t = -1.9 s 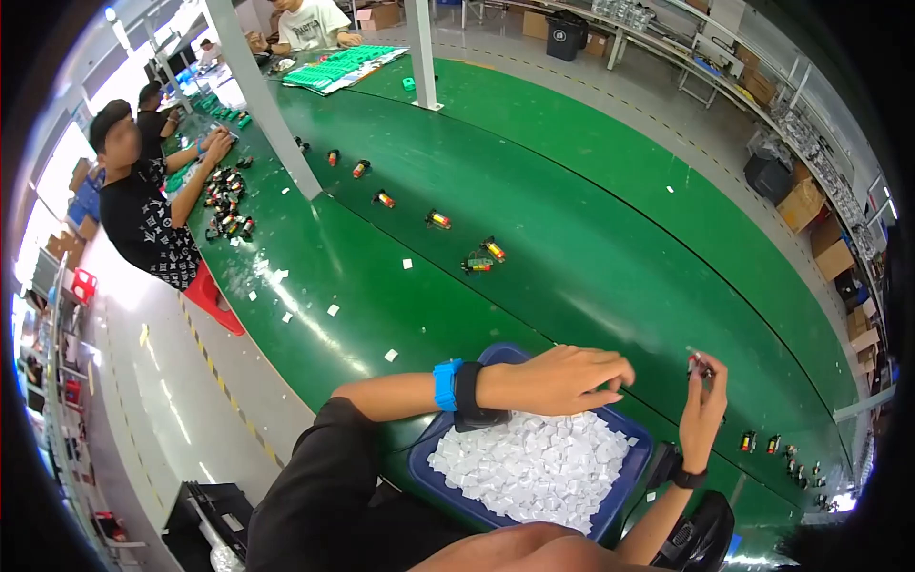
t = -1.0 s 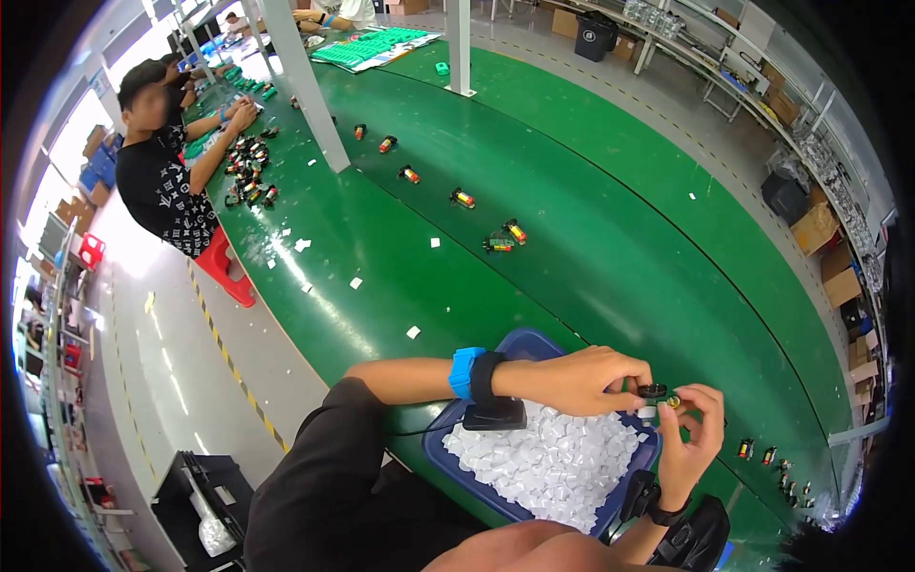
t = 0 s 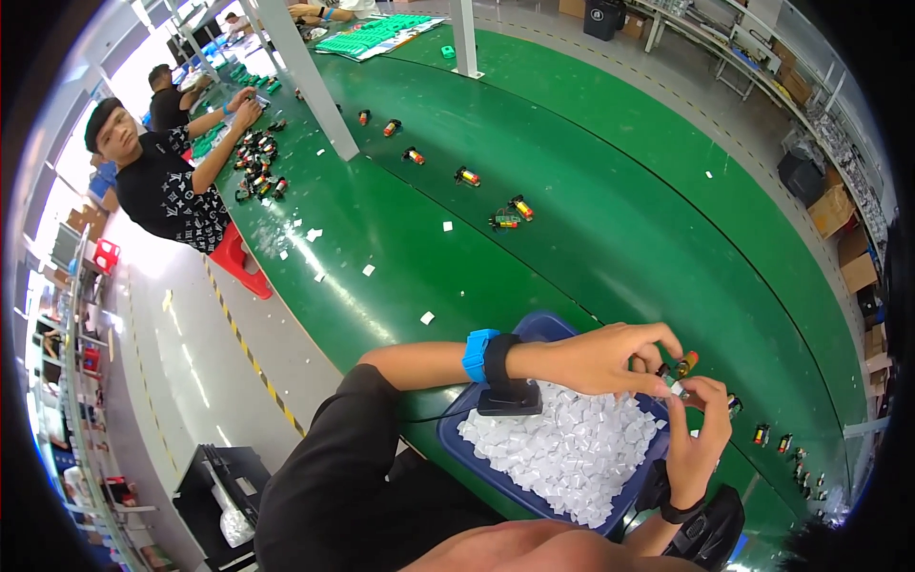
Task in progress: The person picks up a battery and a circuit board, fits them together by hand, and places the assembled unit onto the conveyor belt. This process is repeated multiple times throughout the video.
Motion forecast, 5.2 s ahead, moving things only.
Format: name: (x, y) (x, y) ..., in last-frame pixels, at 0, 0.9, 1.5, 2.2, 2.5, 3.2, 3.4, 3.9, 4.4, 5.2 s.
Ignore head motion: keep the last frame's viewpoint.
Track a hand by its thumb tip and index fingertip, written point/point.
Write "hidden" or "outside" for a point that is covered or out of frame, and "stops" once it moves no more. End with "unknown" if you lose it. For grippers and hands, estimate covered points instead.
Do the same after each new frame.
battery wired to a small circuit board: (681, 373) (683, 380) (673, 409) (678, 417) (667, 420) (675, 423) (678, 424) (680, 405) (698, 419) (696, 414)
left hand: (665, 392)/(671, 365) (666, 397)/(671, 369) (663, 418)/(673, 402) (677, 406)/(684, 395) (659, 419)/(679, 407) (665, 440)/(658, 436) (693, 390)/(704, 364) (665, 417)/(679, 408) (678, 427)/(690, 404) (678, 424)/(704, 398)
right hand: (671, 399)/(688, 386) (693, 404)/(700, 401) (678, 425)/(691, 401) (675, 430)/(686, 425) (666, 439)/(675, 430) (678, 429)/(689, 423) (680, 439)/(690, 431) (683, 419)/(693, 417) (690, 423)/(702, 427) (682, 431)/(698, 417)

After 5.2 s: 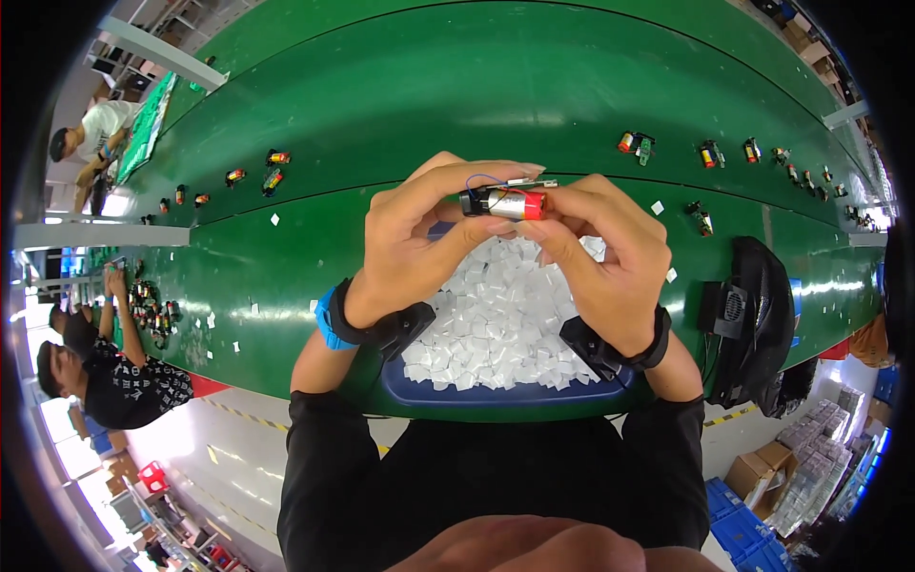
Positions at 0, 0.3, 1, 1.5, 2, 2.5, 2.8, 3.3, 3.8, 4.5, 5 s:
battery wired to a small circuit board: (505, 200) (512, 207) (549, 180) (539, 167) (549, 166) (534, 202) (518, 207) (455, 139) (418, 103) stops
battery wired to a small circuit board: (636, 144) (636, 144) (636, 144) (636, 144) (636, 144) (636, 144) (636, 144) (636, 144) (620, 126) (517, 216) (552, 174)
left hand: (508, 226)/(513, 167) (518, 235)/(518, 175) (537, 210)/(542, 168) (544, 198)/(525, 188) (544, 187)/(535, 191) (531, 188)/(525, 200) (532, 211)/(528, 213) (492, 96)/(474, 76) (622, 141)/(622, 106) (541, 217)/(530, 202) (560, 210)/(558, 193)
right hand: (524, 230)/(532, 196) (536, 233)/(544, 203) (575, 203)/(587, 182) (567, 204)/(570, 192) (567, 196)/(567, 188) (556, 195)/(566, 169) (546, 218)/(542, 193) (524, 274)/(555, 266) (557, 239)/(586, 234) (566, 222)/(567, 210) (613, 196)/(596, 162)

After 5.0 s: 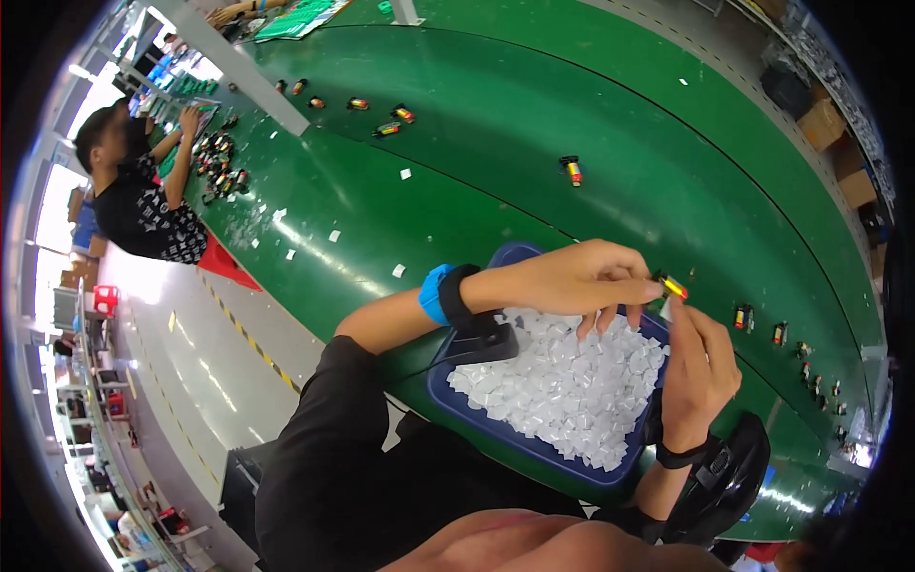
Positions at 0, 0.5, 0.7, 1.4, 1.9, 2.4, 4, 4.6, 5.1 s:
battery wired to a small circuit board: (669, 290) (654, 279) (655, 262) (668, 329) (660, 322) (669, 323) (653, 225) (572, 171) (572, 171)
battery wired to a small circuit board: (743, 317) (743, 317) (743, 317) (743, 317) (743, 317) (743, 317) (743, 317) (743, 278) (694, 302)
left hand: (643, 311)/(644, 298) (635, 310)/(639, 283) (635, 290)/(637, 267) (653, 322)/(659, 301) (643, 337)/(663, 312) (654, 340)/(680, 307) (655, 223)/(646, 219) (654, 227)/(642, 239) (676, 314)/(674, 313)
right hand: (678, 320)/(684, 293) (657, 314)/(667, 298) (662, 327)/(670, 308) (672, 344)/(691, 328) (674, 344)/(683, 336) (672, 342)/(683, 333) (743, 284)/(743, 273) (740, 288)/(746, 290) (682, 350)/(693, 338)

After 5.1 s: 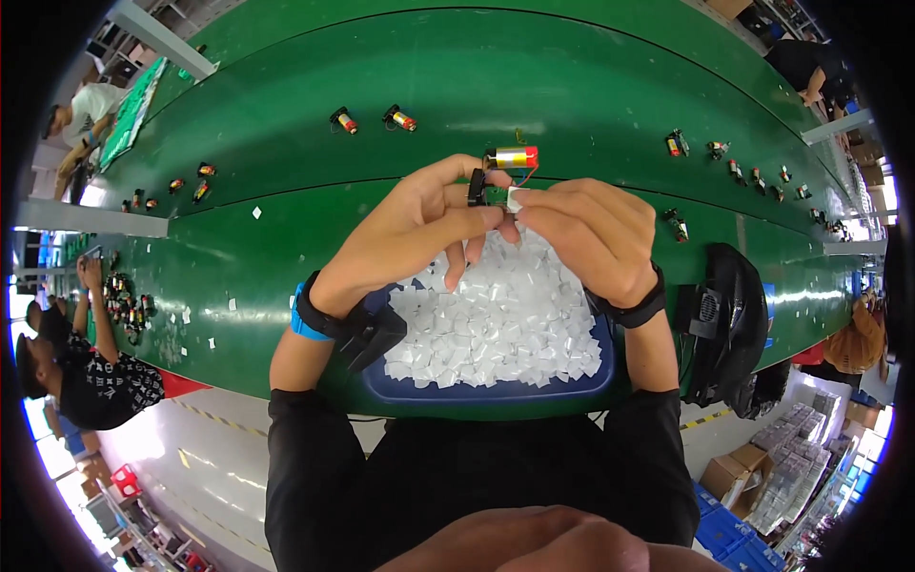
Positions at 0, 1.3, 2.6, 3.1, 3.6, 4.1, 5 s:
battery wired to a small circuit board: (503, 172) (471, 160) (500, 214) (505, 218) (498, 189) (492, 201) (435, 135)
battery wired to a small circuit board: (676, 143) (676, 143) (676, 143) (676, 143) (676, 143) (676, 143) (645, 135)
left hand: (494, 195)/(509, 193) (482, 193)/(472, 158) (481, 176)/(504, 182) (512, 240)/(520, 206) (490, 214)/(500, 163) (481, 223)/(487, 175) (453, 140)/(441, 143)
right hand: (536, 227)/(531, 208) (542, 176)/(541, 150) (527, 234)/(530, 226) (535, 231)/(528, 226) (539, 224)/(549, 196) (522, 213)/(503, 195) (643, 123)/(653, 126)

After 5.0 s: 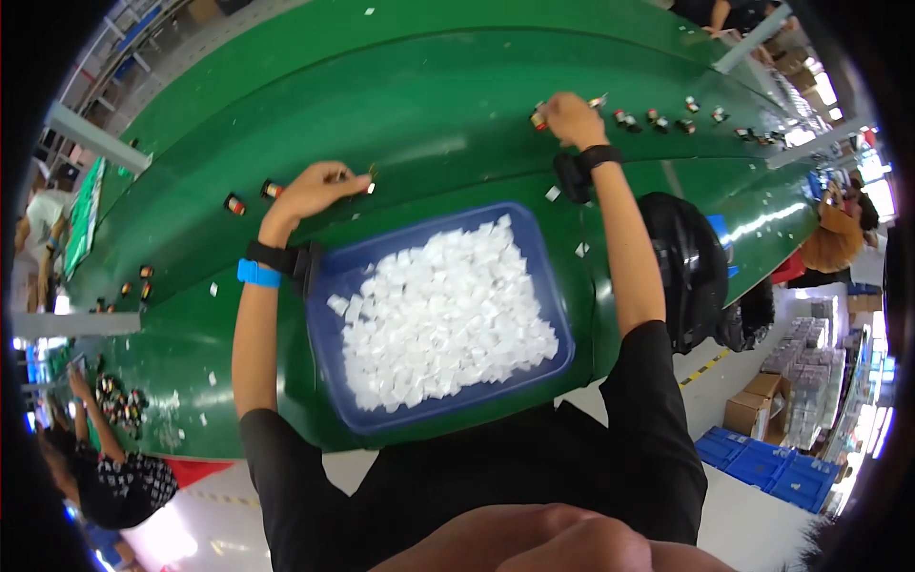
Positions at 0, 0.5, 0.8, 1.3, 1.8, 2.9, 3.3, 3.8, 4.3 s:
battery wired to a small circuit board: (350, 180) (340, 181) (332, 181) stops
battery wired to a small circuit board: (542, 117) (462, 104) (407, 179) (408, 170) (392, 182) (416, 224) (419, 204) (428, 205) (445, 210)
left hand: (366, 180)/(358, 185) (349, 166)/(364, 168) (381, 204)/(395, 215) (383, 224)/(388, 194) (404, 226)/(405, 198) (434, 243)/(430, 207) (425, 221)/(415, 180) (427, 227)/(416, 189) (435, 230)/(435, 194)
right hand: (538, 107)/(550, 107) (482, 121)/(489, 114) (431, 212)/(427, 207) (431, 222)/(425, 215) (459, 194)/(456, 176) (453, 225)/(449, 222) (462, 225)/(468, 184) (466, 208)/(466, 177) (464, 218)/(448, 202)

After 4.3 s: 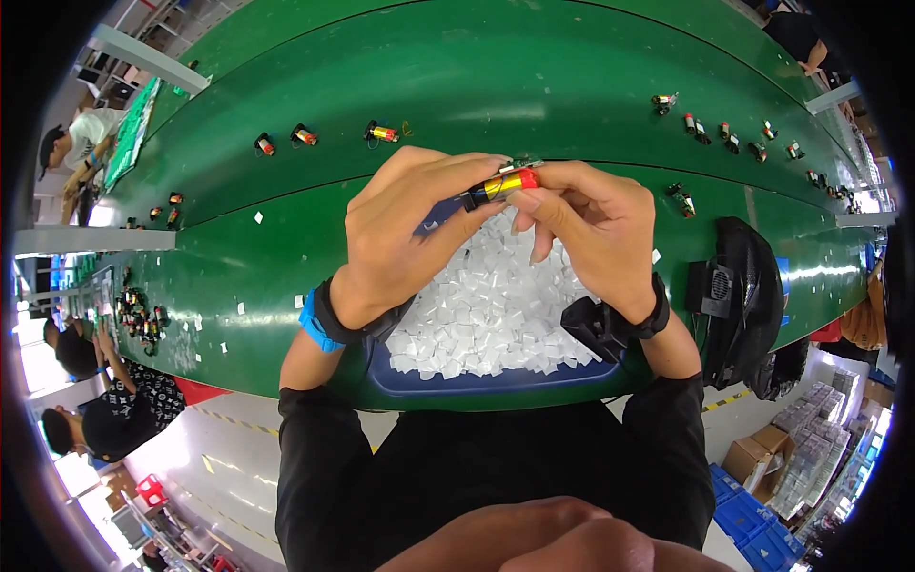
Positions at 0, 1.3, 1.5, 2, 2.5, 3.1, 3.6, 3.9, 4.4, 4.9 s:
battery wired to a small circuit board: (500, 184) (540, 207) (548, 200) (469, 116) (469, 114) stops
battery wired to a small circuit board: (665, 103) (665, 103) (665, 103) (665, 103) (643, 103) (544, 151) (562, 155) (557, 152) (574, 166) (591, 198)
left hand: (487, 203)/(493, 164) (524, 200)/(535, 203) (530, 194)/(542, 193) (481, 111)/(465, 110) (493, 113)/(503, 113) (548, 199)/(538, 175) (547, 195)/(542, 145) (544, 174)/(544, 142) (554, 187)/(559, 155) (560, 188)/(568, 160)
right hand: (521, 197)/(507, 176) (541, 236)/(556, 190) (547, 226)/(560, 181) (649, 74)/(666, 68) (654, 87)/(656, 91) (576, 167)/(580, 146) (585, 161)/(582, 152) (586, 183)/(583, 163) (600, 179)/(596, 140) (593, 223)/(602, 195)

